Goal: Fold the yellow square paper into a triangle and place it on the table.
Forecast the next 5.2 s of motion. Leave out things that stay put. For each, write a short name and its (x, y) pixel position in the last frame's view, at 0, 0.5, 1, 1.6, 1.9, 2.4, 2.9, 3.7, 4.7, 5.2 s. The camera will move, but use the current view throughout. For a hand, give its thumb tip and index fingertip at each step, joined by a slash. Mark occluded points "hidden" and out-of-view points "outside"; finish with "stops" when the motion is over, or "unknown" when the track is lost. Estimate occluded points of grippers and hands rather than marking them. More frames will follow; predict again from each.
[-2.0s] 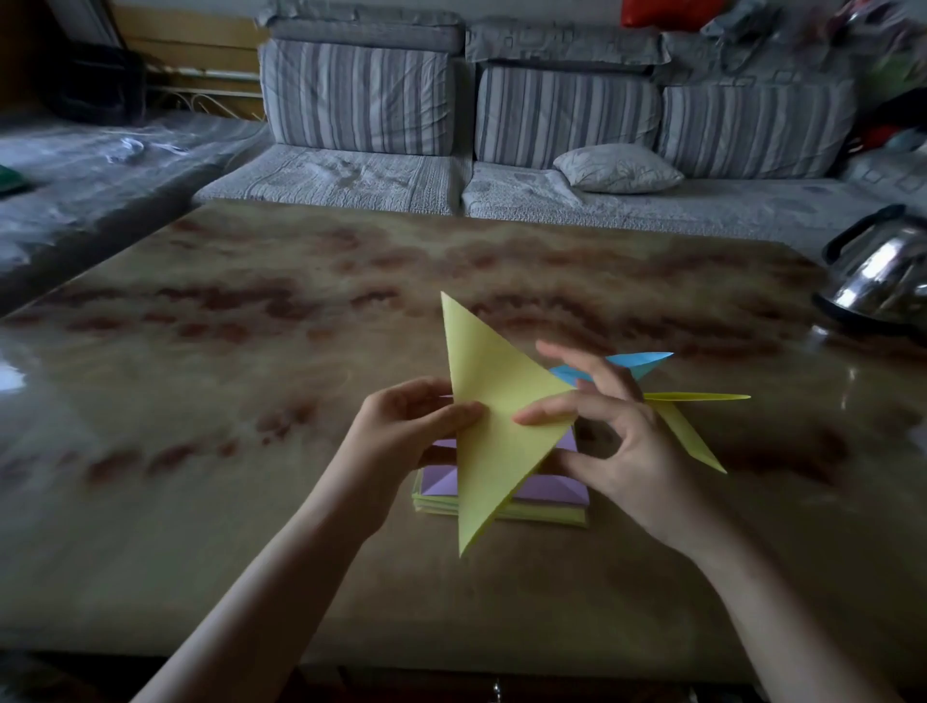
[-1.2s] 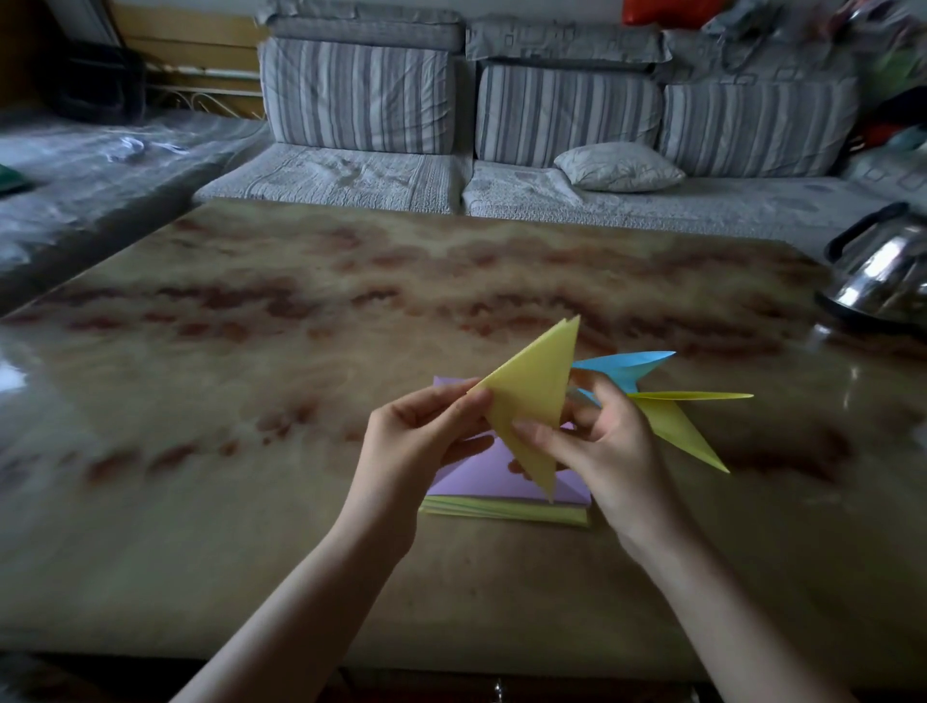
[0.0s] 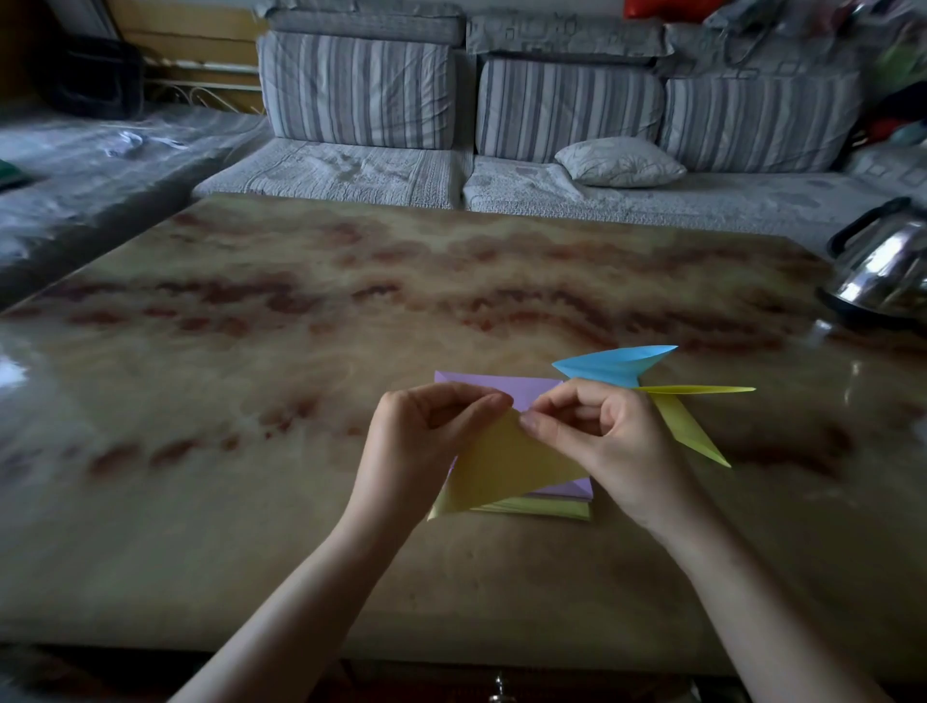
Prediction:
yellow origami paper: (507, 467) (511, 470) (504, 460) (483, 437) (491, 448) (504, 452) (519, 467) (529, 451) (520, 443) (353, 359)
left hand: (504, 399)/(508, 402) (509, 403)/(514, 416) (496, 397)/(501, 409) (466, 376)/(477, 391) (481, 389)/(486, 398) (509, 398)/(508, 400) (518, 403)/(512, 419) (495, 427)/(497, 444) (475, 431)/(480, 411) (316, 368)/(313, 354)
right hand: (516, 420)/(525, 421) (513, 421)/(517, 417) (532, 435)/(530, 432) (566, 449)/(565, 449) (566, 396)/(555, 418) (505, 417)/(522, 421) (510, 400)/(514, 404) (531, 388)/(537, 394) (520, 386)/(520, 397) (490, 492)/(486, 426)

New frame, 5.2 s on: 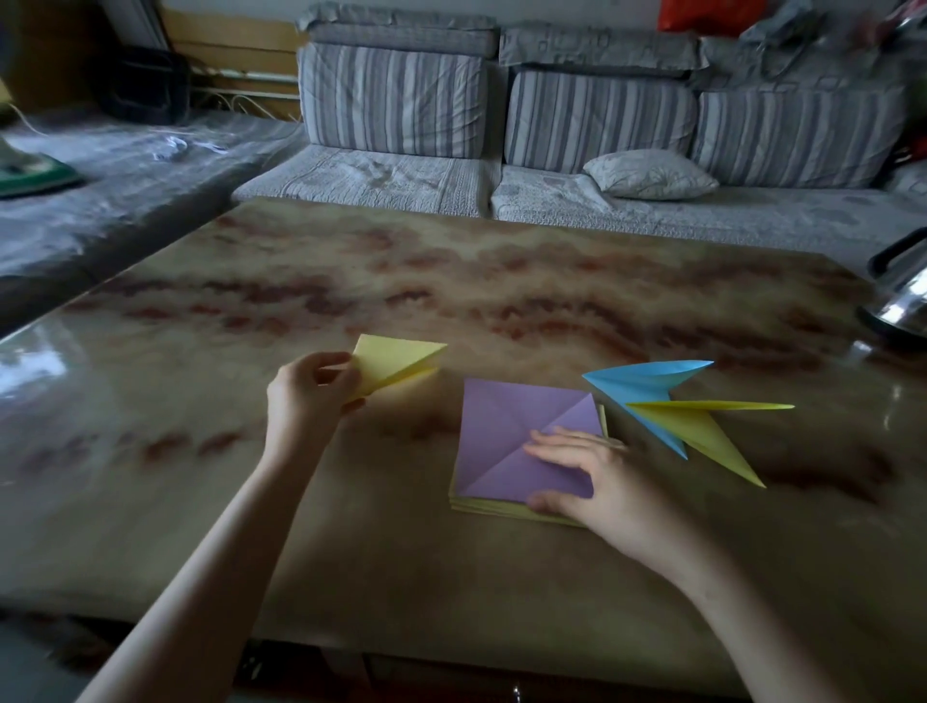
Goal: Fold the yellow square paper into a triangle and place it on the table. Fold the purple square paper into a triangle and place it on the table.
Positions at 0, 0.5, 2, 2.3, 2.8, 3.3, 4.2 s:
purple origami paper: (521, 439) (526, 435) (522, 395) (543, 393) (534, 405) (547, 418) (554, 440)
left hand: (353, 370)/(350, 356) (391, 372)/(372, 348) (475, 397)/(481, 374) (470, 348)/(485, 362) (508, 398)/(464, 339) (529, 412)/(511, 373) (540, 445)/(538, 415)
right hand: (520, 500)/(517, 434) (528, 487)/(520, 457) (585, 440)/(585, 429) (589, 425)/(604, 398) (569, 443)/(586, 391) (569, 420)/(562, 411) (607, 400)/(600, 393)

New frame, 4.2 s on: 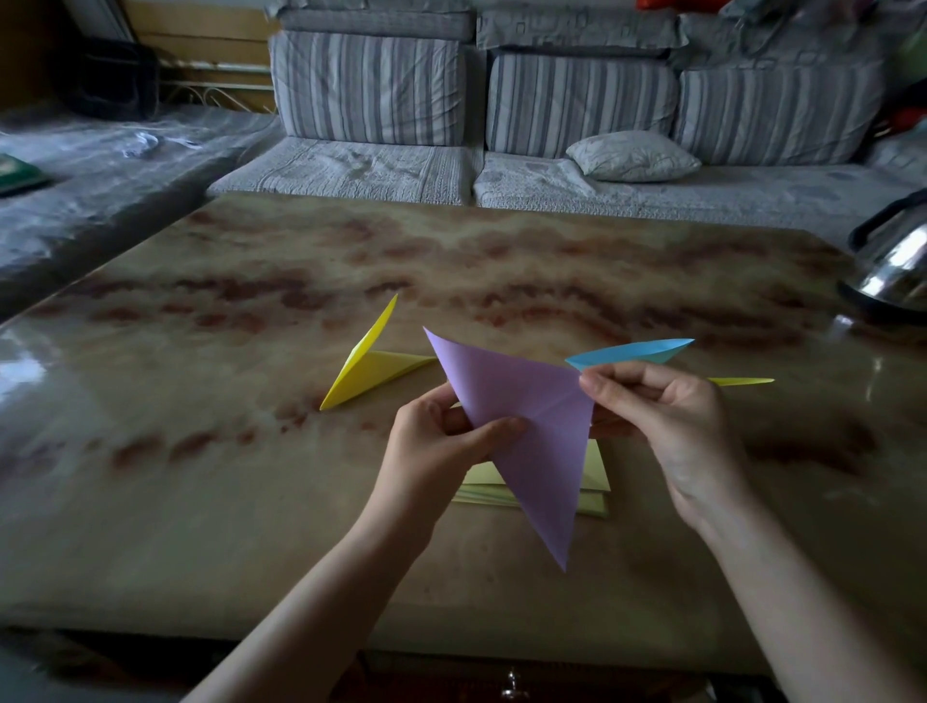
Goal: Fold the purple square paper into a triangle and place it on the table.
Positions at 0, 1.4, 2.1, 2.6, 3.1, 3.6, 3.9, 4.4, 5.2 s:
purple origami paper: (533, 425) (494, 408) (509, 519) (495, 504) (490, 511) (513, 511) (525, 510) (547, 501) (526, 427)
left hand: (520, 430)/(516, 400) (464, 366)/(472, 373) (517, 459)/(518, 465) (496, 452)/(499, 457) (492, 458)/(495, 466) (496, 460)/(498, 467) (482, 459)/(488, 463) (453, 448)/(458, 459) (502, 446)/(495, 386)
right hand: (585, 382)/(578, 375) (553, 394)/(571, 373) (516, 448)/(520, 448) (560, 443)/(561, 449) (560, 418)/(554, 417) (523, 463)/(533, 464) (539, 464)/(550, 463) (563, 464)/(571, 458) (565, 416)/(568, 416)

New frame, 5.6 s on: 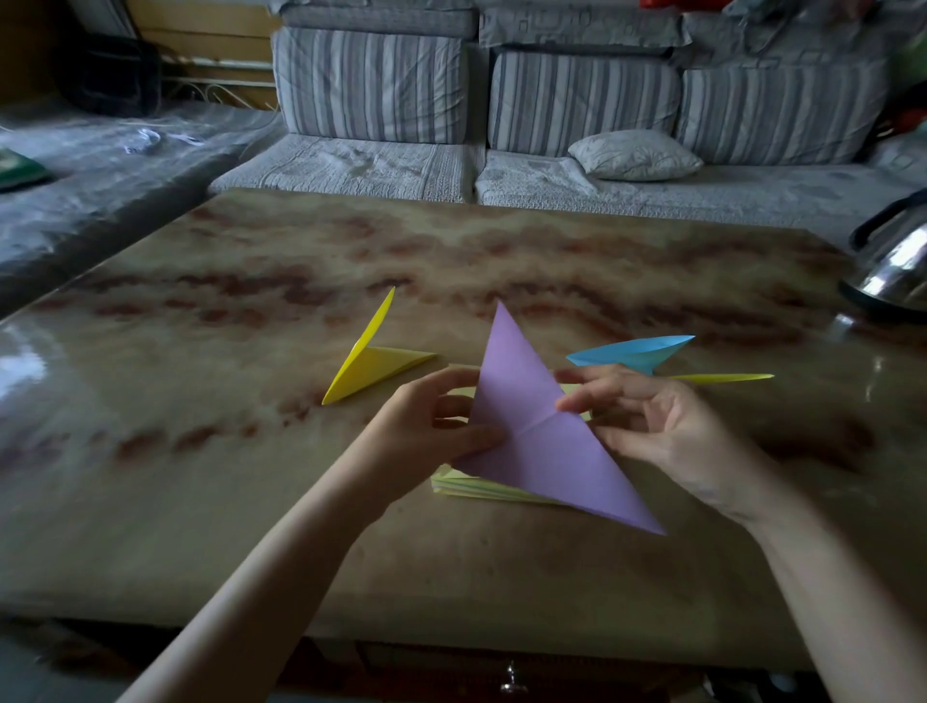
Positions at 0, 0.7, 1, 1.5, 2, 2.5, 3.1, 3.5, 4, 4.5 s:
purple origami paper: (533, 429) (531, 406) (524, 414) (539, 382) (516, 430) (525, 436) (537, 436) (543, 439) (558, 441) (560, 440)
left hand: (502, 437)/(504, 384) (498, 392)/(528, 415) (467, 341)/(512, 351) (521, 448)/(539, 406) (487, 362)/(493, 340) (496, 377)/(490, 354) (483, 364)/(493, 355) (491, 369)/(503, 363) (504, 381)/(511, 368) (489, 374)/(512, 372)
right hand: (580, 437)/(560, 419) (573, 404)/(567, 389) (571, 403)/(559, 395) (590, 397)/(574, 390) (553, 420)/(549, 406) (532, 419)/(528, 417) (532, 408)/(540, 409) (526, 407)/(518, 394) (535, 408)/(529, 396) (532, 406)/(528, 393)

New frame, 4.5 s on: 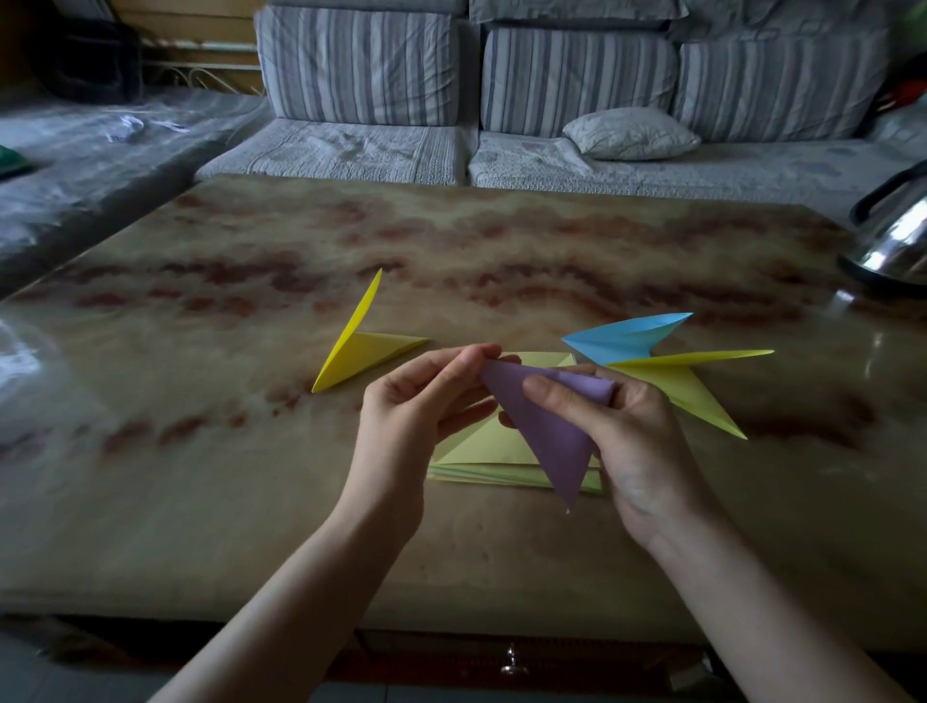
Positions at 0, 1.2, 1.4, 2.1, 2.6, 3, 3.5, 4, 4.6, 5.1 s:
purple origami paper: (555, 422) (561, 413) (554, 409) (543, 444) (531, 448) (512, 469) (506, 472) (483, 441) (495, 437) (467, 409)
left hand: (480, 355)/(505, 354) (499, 368)/(503, 372) (488, 364)/(489, 370) (519, 398)/(514, 407) (517, 397)/(518, 397) (525, 399)/(516, 407) (521, 399)/(514, 408) (478, 362)/(469, 370) (482, 359)/(467, 369) (440, 341)/(432, 357)
right hand: (526, 388)/(522, 375) (586, 363)/(557, 373) (582, 373)/(559, 372) (543, 390)/(534, 405) (537, 404)/(531, 412) (512, 417)/(506, 426) (515, 420)/(509, 432) (510, 431)/(503, 443) (530, 445)/(516, 463) (561, 412)/(538, 427)

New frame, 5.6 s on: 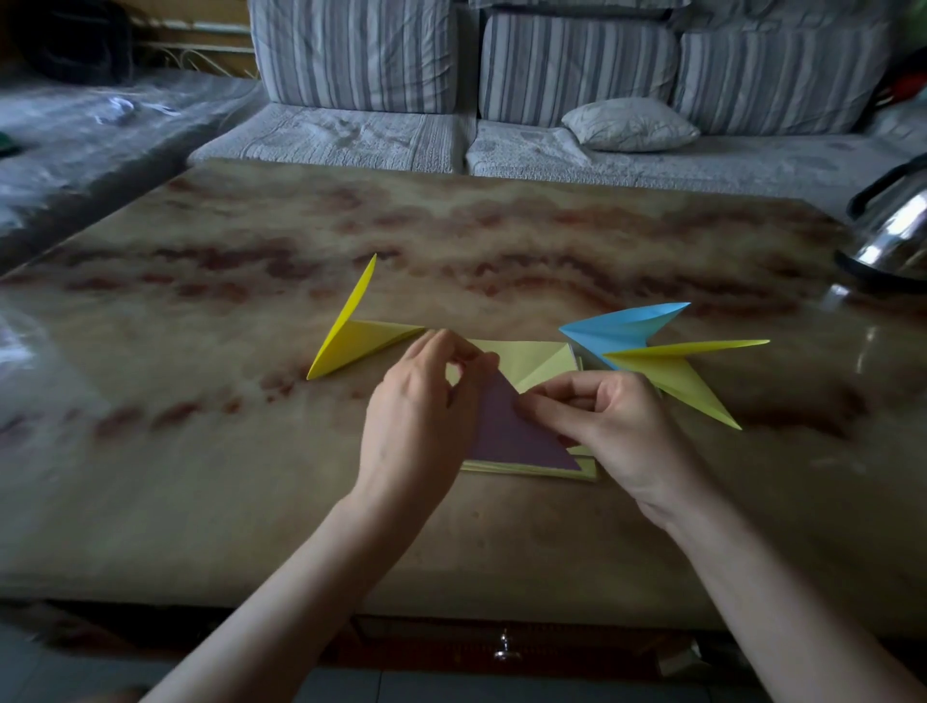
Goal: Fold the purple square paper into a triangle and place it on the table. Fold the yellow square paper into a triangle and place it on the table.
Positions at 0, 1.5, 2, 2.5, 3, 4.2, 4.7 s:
purple origami paper: (507, 432) (658, 411) (684, 408) (658, 407) stops
yellow origami paper: (527, 365) (527, 365) (527, 395) (536, 387) (537, 380) (554, 359) (543, 350)
left hand: (494, 353)/(480, 367) (482, 385)/(451, 378) (472, 420)/(428, 374) (456, 372)/(450, 371) (446, 360)/(456, 346) (483, 386)/(471, 354) (519, 390)/(492, 390)
right hand: (515, 404)/(514, 409) (679, 412)/(685, 390) (710, 398)/(723, 389) (611, 373)/(611, 361) (602, 369)/(586, 359) (587, 378)/(602, 364) (567, 376)/(573, 369)

